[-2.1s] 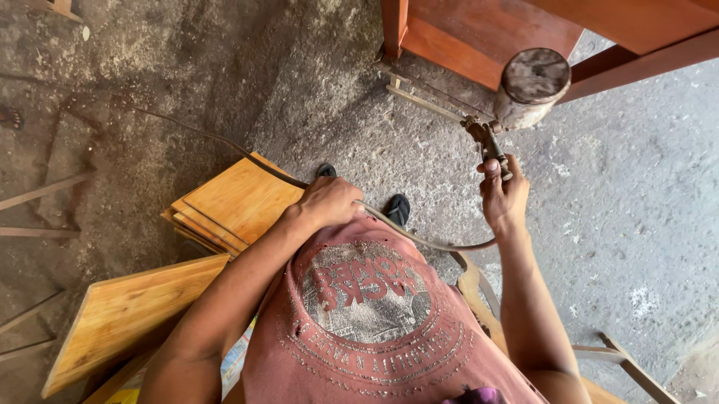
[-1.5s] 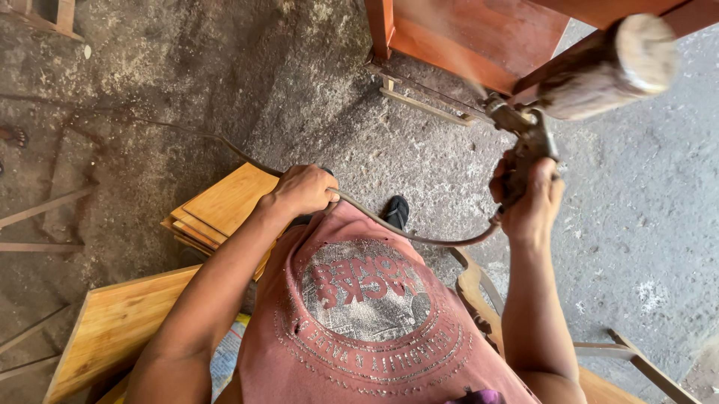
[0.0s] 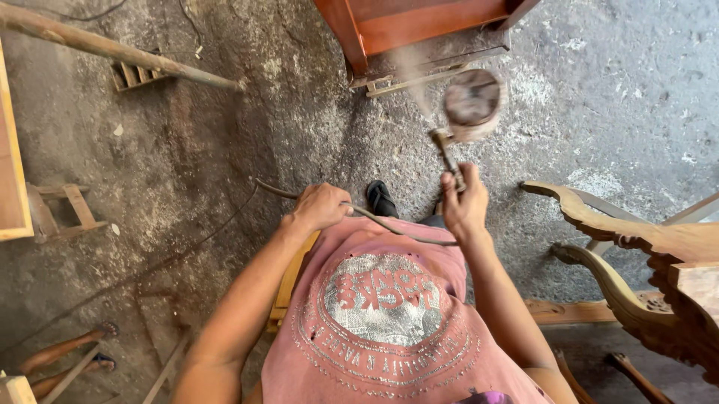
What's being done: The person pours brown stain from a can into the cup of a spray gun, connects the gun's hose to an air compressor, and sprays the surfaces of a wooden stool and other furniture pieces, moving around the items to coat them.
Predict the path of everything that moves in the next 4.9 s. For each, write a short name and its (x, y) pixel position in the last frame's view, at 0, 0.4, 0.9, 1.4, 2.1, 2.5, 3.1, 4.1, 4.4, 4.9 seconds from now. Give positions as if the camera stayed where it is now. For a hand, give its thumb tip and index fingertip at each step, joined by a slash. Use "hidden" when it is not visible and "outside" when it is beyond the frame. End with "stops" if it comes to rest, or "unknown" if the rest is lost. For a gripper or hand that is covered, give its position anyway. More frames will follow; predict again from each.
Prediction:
metal spray gun with paint cup: (463, 118) (546, 81) (441, 51) (553, 63) (482, 89) (473, 103) (449, 116) (700, 208) (636, 179) (582, 201)
long air hose: (362, 212) (367, 205) (347, 202) (354, 191) (361, 196) (351, 195) (320, 171) (386, 193) (380, 201) (367, 188)
left hand: (351, 209)/(348, 207) (359, 206)/(356, 204) (341, 201)/(336, 199) (349, 194)/(345, 191) (356, 199)/(355, 194) (343, 196)/(341, 192) (310, 171)/(309, 166) (378, 195)/(378, 186) (373, 203)/(376, 193) (361, 190)/(361, 181)
right hand: (447, 170)/(458, 170) (507, 129)/(511, 145) (426, 109)/(438, 113) (494, 115)/(512, 104) (448, 135)/(484, 126) (439, 149)/(465, 138) (418, 134)/(435, 134) (576, 238)/(604, 202) (560, 227)/(570, 200) (508, 244)/(523, 216)

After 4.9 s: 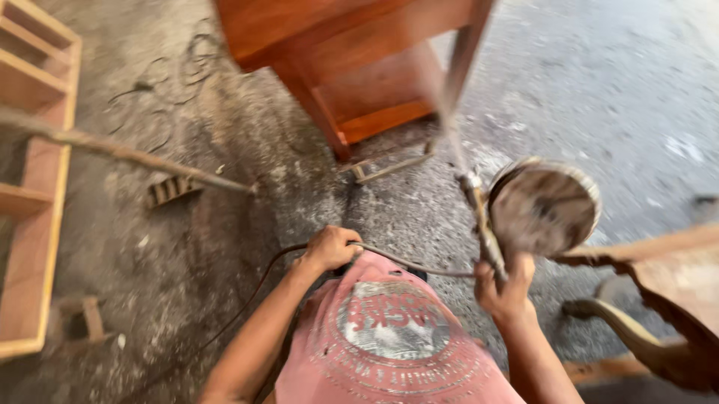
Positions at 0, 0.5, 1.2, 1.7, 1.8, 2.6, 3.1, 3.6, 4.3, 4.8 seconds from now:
metal spray gun with paint cup: (522, 215) (451, 225) (432, 253) (515, 192) (543, 149) (329, 50) outside outside outside outside
long air hose: (365, 247) (346, 252) (338, 255) (349, 249) (349, 245) (318, 233) (283, 140) (336, 81) (386, 78) (379, 121)
left hand: (360, 248)/(360, 242) (338, 257)/(340, 252) (330, 258)/(333, 252) (342, 255)/(347, 248) (345, 249)/(348, 239) (317, 238)/(315, 226) (283, 144)/(276, 127) (330, 89)/(323, 68) (379, 83)/(375, 69) (375, 130)/(370, 115)
right hand: (477, 258)/(487, 239) (435, 276)/(439, 260) (387, 302)/(401, 267) (511, 254)/(505, 217) (557, 208)/(536, 178) (349, 134)/(374, 110) outside outside outside outside

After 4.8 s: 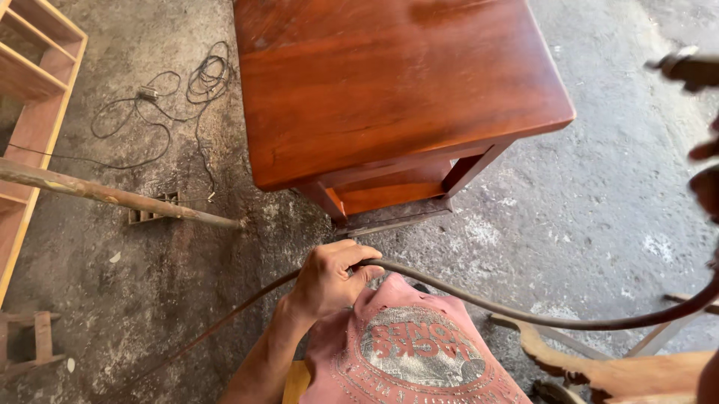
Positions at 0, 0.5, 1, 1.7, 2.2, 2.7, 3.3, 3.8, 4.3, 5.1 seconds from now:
metal spray gun with paint cup: (691, 73) (378, 264) (295, 177) (315, 165) (304, 172) (264, 209) (306, 195) (279, 181) (285, 191) (181, 200)
long air hose: (384, 264) (278, 284) (251, 232) (254, 196) (246, 189) (211, 178) (273, 193) (235, 189) (236, 218) (231, 114)
left hand: (379, 272)/(377, 256) (275, 286)/(273, 281) (218, 291)/(217, 280) (180, 224)/(183, 216) (183, 201)/(188, 195) (181, 199)/(187, 193) (194, 207)/(198, 203) (217, 192)/(221, 186) (272, 175)/(277, 174) (239, 96)/(247, 100)
right hand: outside/(683, 119) (349, 338)/(368, 286) (288, 217)/(300, 203) (294, 195)/(309, 199) (283, 204)/(297, 201) (237, 224)/(258, 211) (293, 216)/(308, 211) (258, 209)/(276, 200) (251, 217)/(263, 212) (173, 159)/(197, 182)

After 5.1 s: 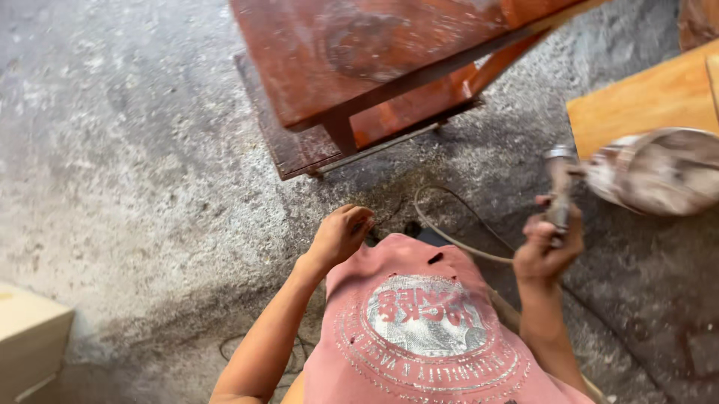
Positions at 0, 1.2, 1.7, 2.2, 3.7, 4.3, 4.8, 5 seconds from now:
metal spray gun with paint cup: (618, 177) (459, 185) (491, 238) (438, 222) (605, 254) (574, 232) (644, 268) (648, 299)
long air hose: (421, 202) (388, 213) (384, 209) (395, 254) (486, 266) (429, 239) (426, 260) (466, 278)
left hand: (371, 222)/(370, 214) (335, 239)/(338, 231) (330, 241)/(335, 233) (332, 250)/(335, 240) (448, 306)/(469, 293) (402, 277)/(408, 262) (401, 277)/(409, 262) (445, 324)/(470, 308)
right hand: (545, 223)/(546, 201) (422, 219)/(444, 215) (435, 256)/(467, 240) (424, 261)/(434, 254) (545, 303)/(528, 263) (561, 255)/(526, 240) (625, 320)/(570, 273) (566, 331)/(579, 289)

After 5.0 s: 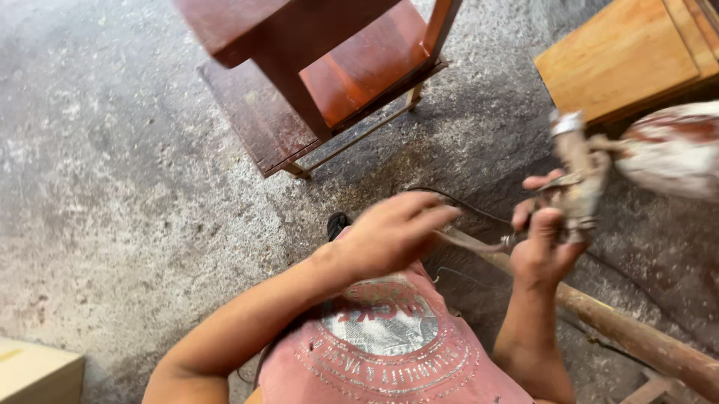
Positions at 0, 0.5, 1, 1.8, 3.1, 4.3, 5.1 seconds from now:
metal spray gun with paint cup: (624, 163) (444, 155) (553, 75) (399, 164) (351, 243) (260, 242) (113, 256)
long air hose: (449, 198) (532, 253) (424, 225) (520, 248) (294, 276) (255, 212) (273, 233)
left hand: (435, 242)/(454, 215) (441, 263)/(440, 248) (399, 235)/(398, 209) (389, 248)/(390, 237) (233, 200)/(234, 196) (225, 246)/(235, 242) (243, 260)/(254, 255)
right hand: (552, 216)/(559, 180) (438, 239)/(438, 224) (515, 155)/(510, 154) (389, 204)/(392, 177) (293, 309)/(316, 283) (204, 249)/(239, 240) (83, 230)/(136, 228)

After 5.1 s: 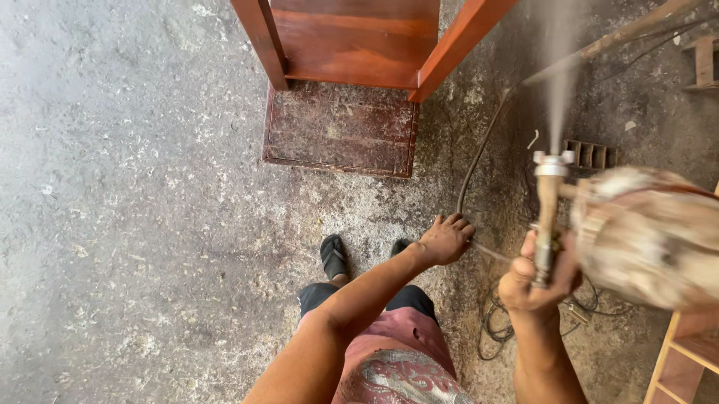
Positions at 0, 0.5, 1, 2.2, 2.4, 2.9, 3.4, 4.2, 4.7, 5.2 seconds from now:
metal spray gun with paint cup: (612, 230) (493, 119) (482, 133) (588, 155) outside (448, 67) (326, 118) (435, 70) (404, 125) (404, 83)
long air hose: (461, 204) (459, 155) (451, 165) (457, 179) (471, 192) (483, 133) (452, 127) (429, 157) (431, 151) (438, 139)
left hand: (468, 245)/(468, 234) (411, 242)/(412, 225) (420, 231)/(422, 220) (447, 221)/(452, 212) (470, 235)/(474, 226) (456, 194)/(467, 182) (464, 185)/(462, 172) (447, 178)/(435, 166) (357, 252)/(352, 245) (337, 248)/(335, 238)
right hand: (528, 265)/(544, 223) (435, 191)/(425, 173) (426, 193)/(424, 176) (488, 207)/(489, 184) (609, 216)/(594, 194) (394, 187)/(412, 129) (352, 166)/(360, 140) (418, 150)/(413, 136) (390, 175)/(396, 177) (389, 125)/(386, 133)

